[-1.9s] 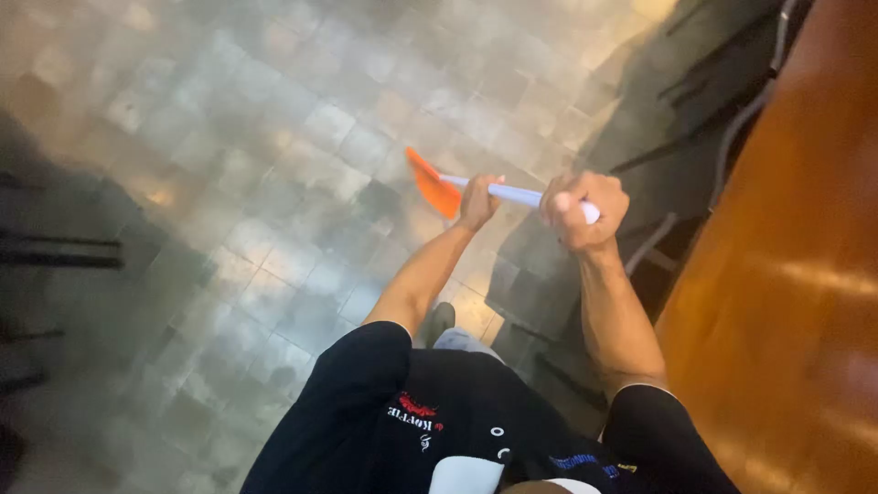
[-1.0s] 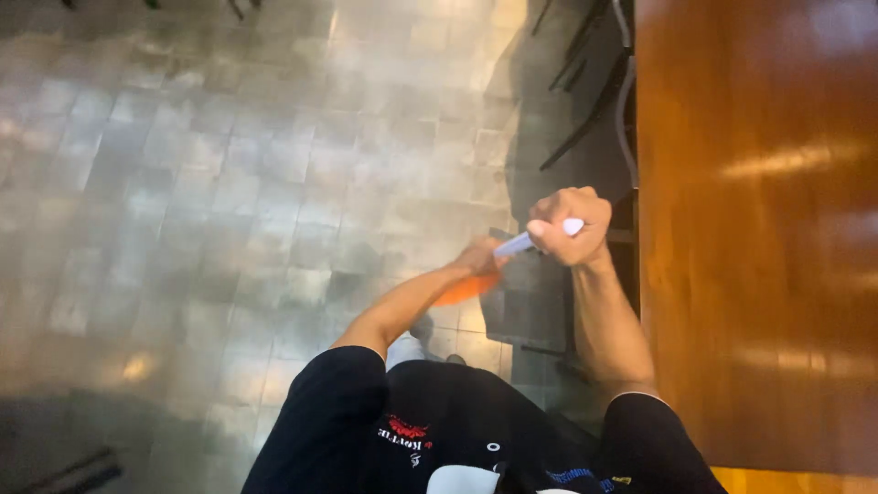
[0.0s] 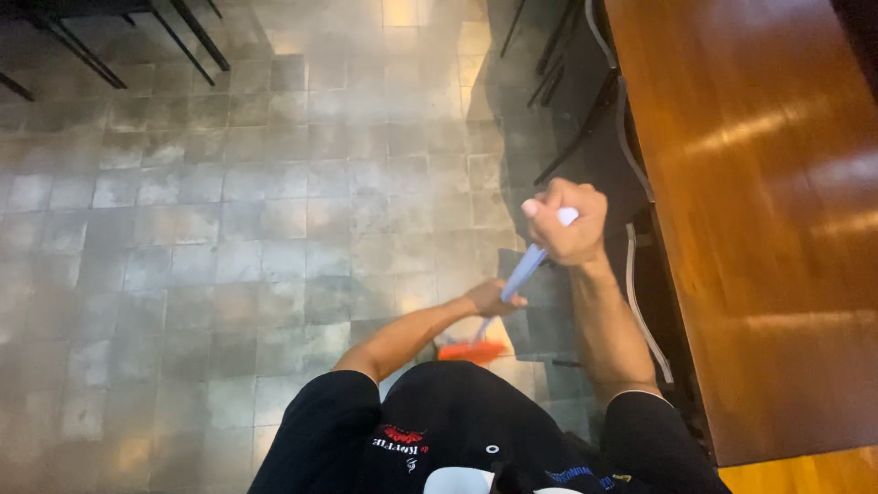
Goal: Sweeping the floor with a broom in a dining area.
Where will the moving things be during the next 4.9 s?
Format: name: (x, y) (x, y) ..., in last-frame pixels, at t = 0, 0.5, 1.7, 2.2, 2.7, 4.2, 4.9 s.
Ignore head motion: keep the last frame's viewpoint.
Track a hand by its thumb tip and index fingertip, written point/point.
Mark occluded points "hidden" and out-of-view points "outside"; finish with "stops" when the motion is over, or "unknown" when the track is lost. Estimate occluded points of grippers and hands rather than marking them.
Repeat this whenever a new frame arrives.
broom with orange head and pale blue handle: (505, 295) (449, 197) (383, 137) (365, 176) (388, 160) (231, 151) (197, 169)
left hand: (523, 306)/(512, 308) (469, 196)/(460, 203) (427, 151)/(426, 146) (381, 188)/(379, 197) (406, 170)/(403, 176) (294, 163)/(292, 159) (252, 189)/(251, 191)
right hand: (532, 203)/(558, 226) (501, 173)/(516, 199) (375, 118)/(405, 118) outside/(384, 21) (399, 34)/(422, 50) (158, 49)/(199, 58) (171, 4)/(196, 11)

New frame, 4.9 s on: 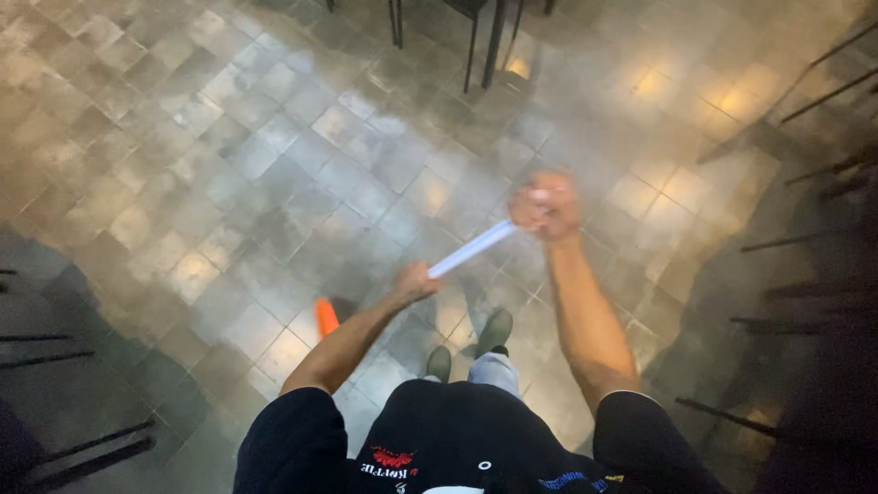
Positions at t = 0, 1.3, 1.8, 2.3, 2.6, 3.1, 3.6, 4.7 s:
broom with orange head and pale blue handle: (423, 277) (607, 278) (607, 294) (725, 237) (825, 355) (759, 298) (839, 246) (782, 154)
left hand: (439, 282)/(435, 277) (611, 293)/(609, 288) (593, 306)/(590, 303) (707, 242)/(687, 248) (776, 379)/(770, 369) (703, 315)/(698, 314) (787, 285)/(778, 284) (738, 197)/(730, 198)
right hand: (538, 192)/(553, 204) outside (745, 292)/(762, 317) outside outside outside outside outside

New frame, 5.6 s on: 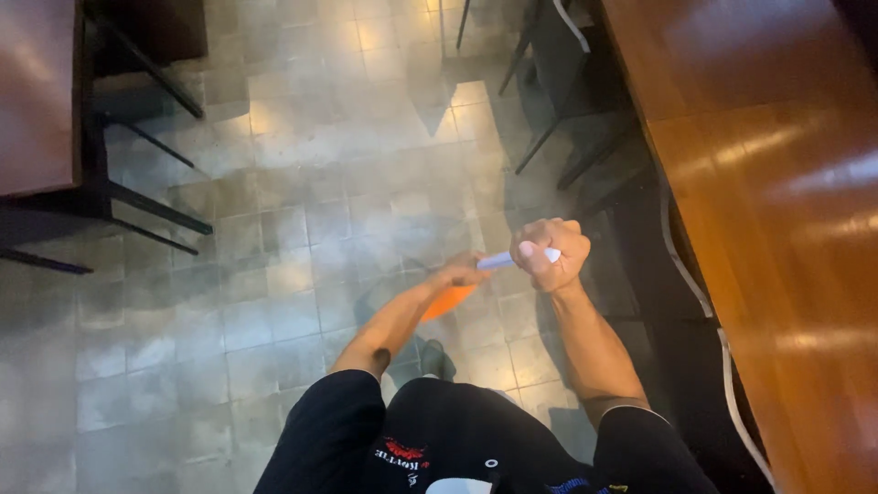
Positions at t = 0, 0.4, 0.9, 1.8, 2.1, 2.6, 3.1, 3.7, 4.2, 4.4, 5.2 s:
broom with orange head and pale blue handle: (476, 265) (447, 213) (394, 310) (441, 191) (399, 270) (419, 157) (366, 199) (288, 191) (264, 152) (240, 206) (283, 96)
left hand: (492, 276)/(492, 271) (470, 206)/(461, 216) (415, 301)/(412, 303) (443, 196)/(437, 203) (402, 265)/(395, 272) (421, 163)/(417, 165) (384, 194)/(377, 206) (328, 189)/(327, 188) (319, 152)/(319, 154) (283, 205)/(282, 211) (335, 111)/(335, 114)
right hand: (522, 241)/(540, 259) (527, 215)/(532, 229) (434, 167)/(456, 180) (561, 32)/(557, 44) (419, 135)/(417, 141) (460, 104)/(469, 102) outside (240, 94)/(274, 93) outside (228, 11)/(249, 11) outside

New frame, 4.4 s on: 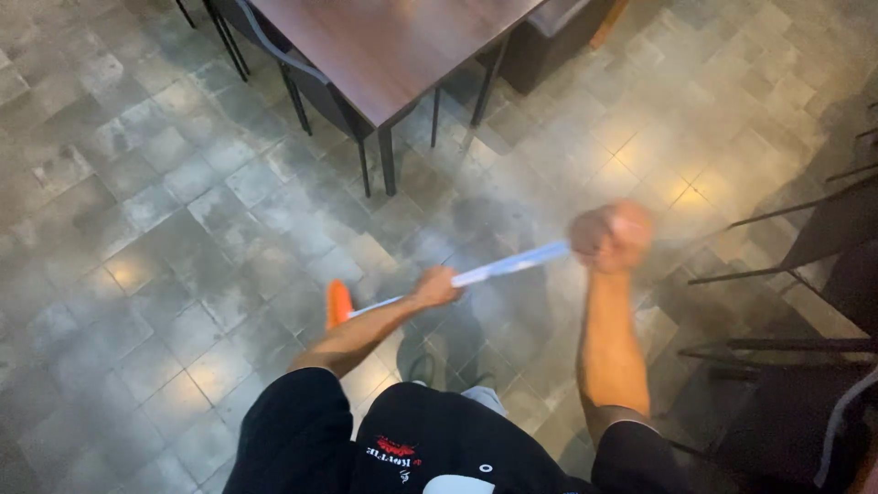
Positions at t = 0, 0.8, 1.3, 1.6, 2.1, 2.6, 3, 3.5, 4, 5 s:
broom with orange head and pale blue handle: (446, 283) (566, 268) (524, 301) (634, 283) (704, 313) (661, 307) (724, 265) (635, 256) (652, 192) (699, 216)
left hand: (463, 287)/(456, 287) (573, 279)/(569, 278) (517, 313)/(508, 309) (610, 285)/(604, 286) (677, 325)/(660, 323) (629, 313)/(616, 308) (674, 273)/(677, 265) (599, 267)/(587, 267) (632, 216)/(619, 215) (667, 269)/(661, 270)
right hand: (623, 234)/(633, 240) (768, 271)/(758, 281) (691, 263)/(692, 279) (787, 268)/(806, 296) outside (848, 290)/(849, 313) outside (853, 246)/(875, 226) (784, 147)/(790, 174) outside

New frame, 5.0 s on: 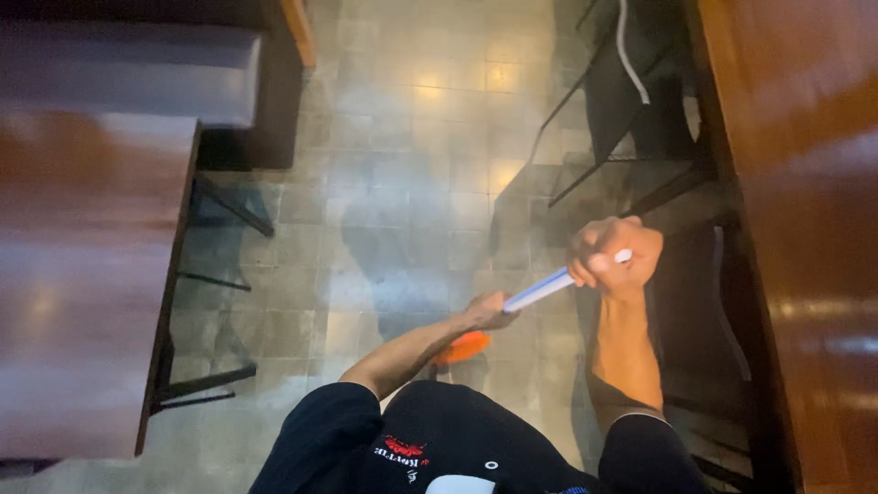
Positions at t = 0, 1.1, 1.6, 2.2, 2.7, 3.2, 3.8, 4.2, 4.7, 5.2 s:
broom with orange head and pale blue handle: (498, 309) (642, 375) (605, 286) (722, 326) (606, 210) (611, 166) (587, 208) (552, 126) (523, 169) (526, 123)
left hand: (519, 311)/(516, 309) (633, 378)/(623, 367) (579, 278)/(578, 281) (703, 336)/(698, 332) (586, 233)/(586, 230) (599, 201)/(594, 205) (582, 248)/(575, 248) (551, 148)/(541, 153) (527, 200)/(523, 204) (524, 151)/(518, 149)
right hand: (595, 251)/(606, 263) (775, 347)/(781, 365) (764, 320)/(760, 344) (857, 303)/(866, 322) (741, 174)/(743, 202) (841, 124)/(828, 153) (700, 117)/(706, 142) (650, 101)/(652, 124) (715, 27)/(714, 41) (596, 27)/(616, 38)

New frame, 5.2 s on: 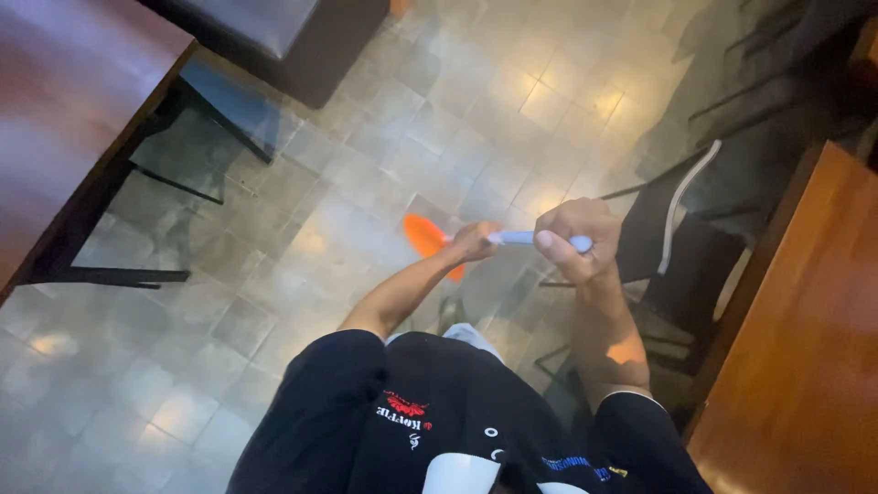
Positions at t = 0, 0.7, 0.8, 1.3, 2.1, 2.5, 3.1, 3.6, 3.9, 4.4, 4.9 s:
broom with orange head and pale blue handle: (484, 239) (460, 231) (430, 243) (492, 181) (310, 156) (345, 83) (414, 58) (493, 75) (564, 16) (573, 86) (615, 29)
left hand: (501, 245)/(498, 239) (474, 223)/(469, 225) (441, 234)/(438, 236) (500, 181)/(499, 180) (339, 168)/(334, 173) (386, 109)/(389, 107) (461, 101)/(453, 104) (507, 118)/(501, 121) (568, 70)/(568, 64) (572, 140)/(558, 142) (598, 79)/(597, 76)
right hand: (549, 224)/(568, 247) (645, 133)/(632, 152) (554, 145)/(563, 159) (537, 176)/(562, 173) (359, 16)/(380, 30) outside/(377, 5) outside outside outside outside outside

